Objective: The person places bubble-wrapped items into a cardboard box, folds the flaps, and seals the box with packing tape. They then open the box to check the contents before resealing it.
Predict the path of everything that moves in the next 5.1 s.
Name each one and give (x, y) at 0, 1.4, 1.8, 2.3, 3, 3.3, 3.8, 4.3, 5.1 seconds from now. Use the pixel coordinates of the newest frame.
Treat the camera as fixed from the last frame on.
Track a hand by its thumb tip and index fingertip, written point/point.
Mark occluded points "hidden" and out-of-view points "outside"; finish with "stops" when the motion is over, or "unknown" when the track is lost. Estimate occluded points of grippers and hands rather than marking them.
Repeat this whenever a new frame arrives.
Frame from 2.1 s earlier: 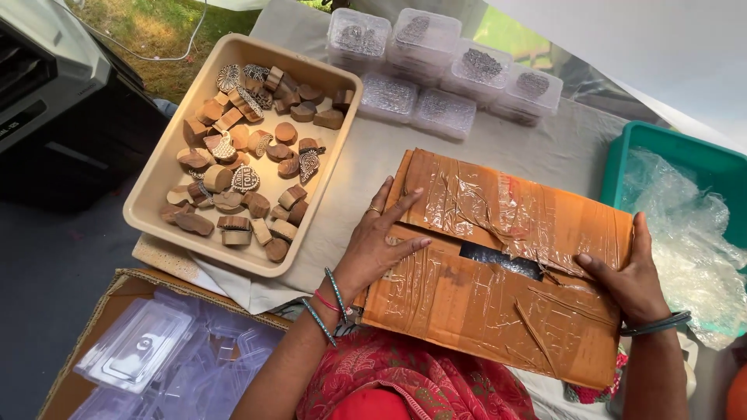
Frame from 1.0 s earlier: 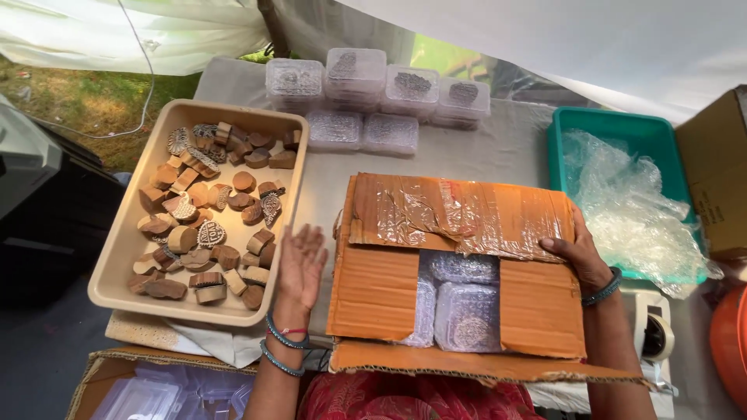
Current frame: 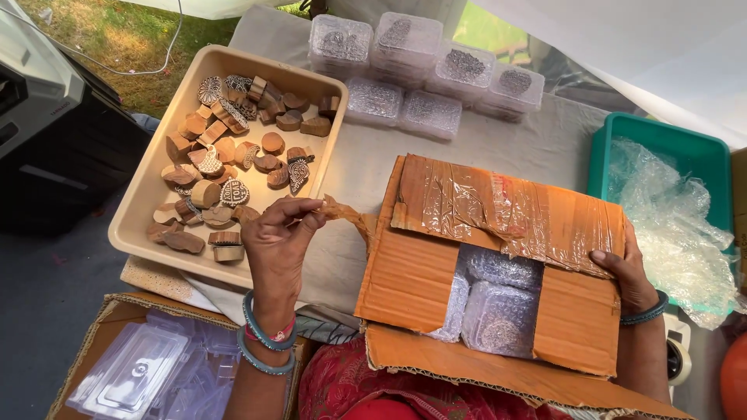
orange-brown cardboard box: (496, 274) (503, 269) (500, 266) (492, 264) (502, 257) stops
left hand: (313, 211)/(309, 200) (412, 311)/(329, 234) (422, 278)/(452, 243) (423, 283)/(448, 241) (436, 282)/(444, 257) (433, 284)/(439, 262) (431, 264)/(438, 219) (446, 274)/(456, 231) (458, 273)/(462, 229)
right hand: (598, 253)/(607, 208) (598, 255)/(611, 209) (597, 253)/(620, 206) (592, 250)/(640, 196) (433, 248)/(425, 235) (449, 256)/(452, 255) (453, 263)/(457, 263) (460, 266)/(468, 264) (497, 316)/(490, 286)

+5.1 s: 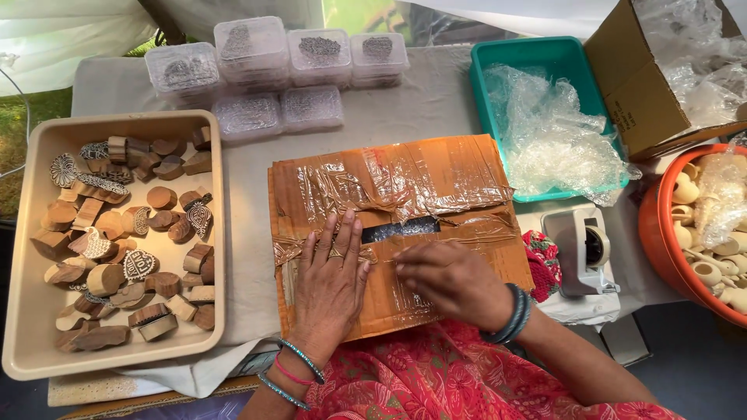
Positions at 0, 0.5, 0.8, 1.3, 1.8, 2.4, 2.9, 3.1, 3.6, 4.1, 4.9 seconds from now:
left hand: (369, 263)/(356, 221) (366, 264)/(356, 223) (366, 261)/(353, 220) (367, 259)/(363, 210) (365, 264)/(362, 221) (351, 262)/(349, 219) (355, 258)/(352, 217) (353, 258)/(350, 218) (350, 259)/(349, 220) (372, 255)/(370, 218) (378, 254)/(372, 227)
right hand: (412, 290)/(396, 266) (396, 220)/(393, 199) (413, 251)/(417, 244) (508, 209)/(509, 184) (460, 241)/(479, 184) (609, 272)/(609, 271) (590, 278)/(588, 278) (589, 279)/(588, 278) (507, 221)/(523, 171) (393, 201)/(396, 156) (406, 223)/(399, 187)

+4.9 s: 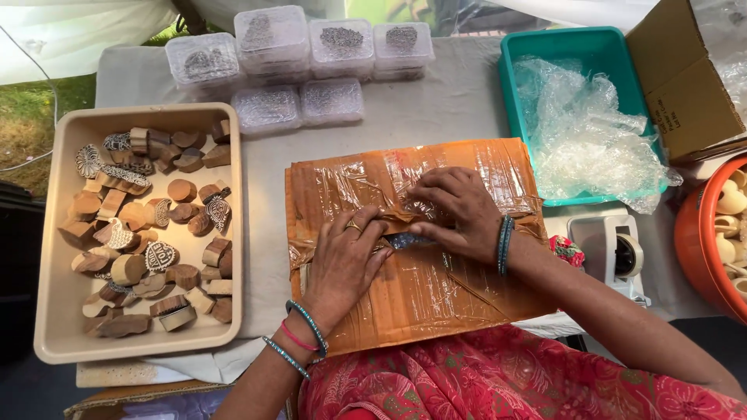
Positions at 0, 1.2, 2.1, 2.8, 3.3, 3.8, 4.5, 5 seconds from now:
left hand: (388, 253)/(382, 226) (390, 249)/(382, 218) (391, 241)/(382, 217) (353, 228)/(382, 203) (378, 237)/(384, 208) (386, 257)/(386, 206) (385, 253)/(380, 206) (379, 250)/(376, 204)
right hand: (416, 224)/(410, 186) (403, 260)/(398, 224) (436, 272)/(425, 248) (382, 247)/(397, 242) (405, 255)/(422, 254) (406, 249)/(423, 246) (390, 276)/(388, 254) (479, 245)/(478, 195)

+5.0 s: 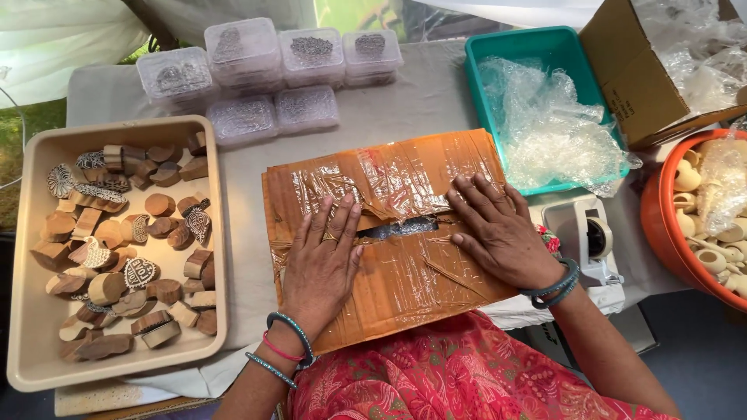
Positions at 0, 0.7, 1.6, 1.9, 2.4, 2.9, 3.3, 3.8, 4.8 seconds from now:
orange-brown cardboard box: (391, 237) (391, 237) (383, 241) (387, 240) (391, 243) (398, 239) (400, 230) (399, 243) (382, 208)
left hand: (360, 248)/(355, 203) (366, 252)/(353, 204) (323, 243)/(302, 200) (316, 256)/(305, 222) (339, 259)/(357, 224) (374, 259)/(352, 243) (376, 259)/(344, 246) (278, 264)/(251, 239) (302, 148)/(298, 117)
right hand: (456, 238)/(452, 190) (383, 236)/(369, 186) (380, 221)/(362, 166) (394, 207)/(370, 164) (390, 199)/(375, 160) (387, 194)/(379, 150) (407, 153)/(392, 124) (426, 142)/(402, 113) (429, 200)/(406, 168)

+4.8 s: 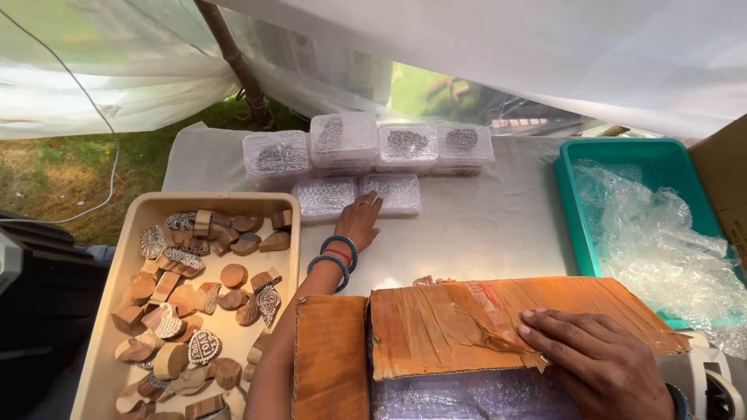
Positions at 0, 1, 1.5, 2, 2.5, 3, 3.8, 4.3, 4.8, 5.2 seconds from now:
orange-brown cardboard box: (490, 367) (486, 380) (474, 397) (471, 404) (475, 409) (484, 405) (494, 398) stops
bubble-wrapped plastic container: (391, 194) (417, 220) (300, 354) (432, 376) (427, 372) (428, 351) (433, 397) stops
bubble-wrapped plastic container: (323, 198) (323, 198) (323, 198) (323, 198) (323, 198) (323, 198) (323, 198) (330, 201) (337, 211) (283, 214)
left hand: (377, 231)/(379, 199) (405, 248)/(406, 196) (303, 417)/(235, 324) (407, 416)/(404, 347) (397, 419)/(390, 368) (414, 374)/(402, 355) (323, 287)/(327, 273) (325, 224)/(326, 191) (331, 232)/(334, 187) (288, 237)/(243, 178)
right hand: (545, 364)/(522, 324) (538, 359)/(518, 318) (538, 341)/(522, 315) (539, 346)/(525, 323) (539, 348)/(524, 325) (534, 361)/(521, 335) (505, 389)/(504, 352) (521, 389)/(513, 345) (521, 392)/(511, 346) (521, 380)/(513, 340)

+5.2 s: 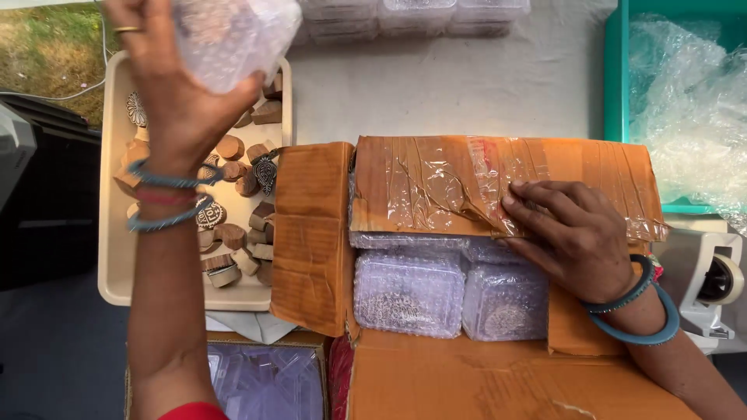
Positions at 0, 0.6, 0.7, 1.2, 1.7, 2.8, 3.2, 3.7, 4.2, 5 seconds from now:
orange-brown cardboard box: (490, 257) (490, 257) (490, 257) (490, 257) (490, 257) (487, 246) (495, 238) (481, 253) (477, 251) (474, 249)
bubble-wrapped plastic container: (231, 35) (432, 335) (431, 325) (423, 329) outside stops
left hand: (258, 86)/outside (416, 351)/(447, 278) (415, 343)/(447, 270) (444, 329)/(441, 252) (296, 326)/(291, 272) (331, 301)/(341, 253) (399, 302)/(395, 241) (423, 288)/(412, 235) (429, 285)/(417, 213) (425, 284)/(417, 212)
right hand: (510, 238)/(505, 197) (507, 242)/(511, 207) (508, 241)/(511, 206) (508, 239)/(507, 205) (487, 268)/(494, 210) (549, 115)/(551, 104) (544, 77)/(558, 60) (492, 274)/(506, 250) (552, 332)/(532, 284) outside

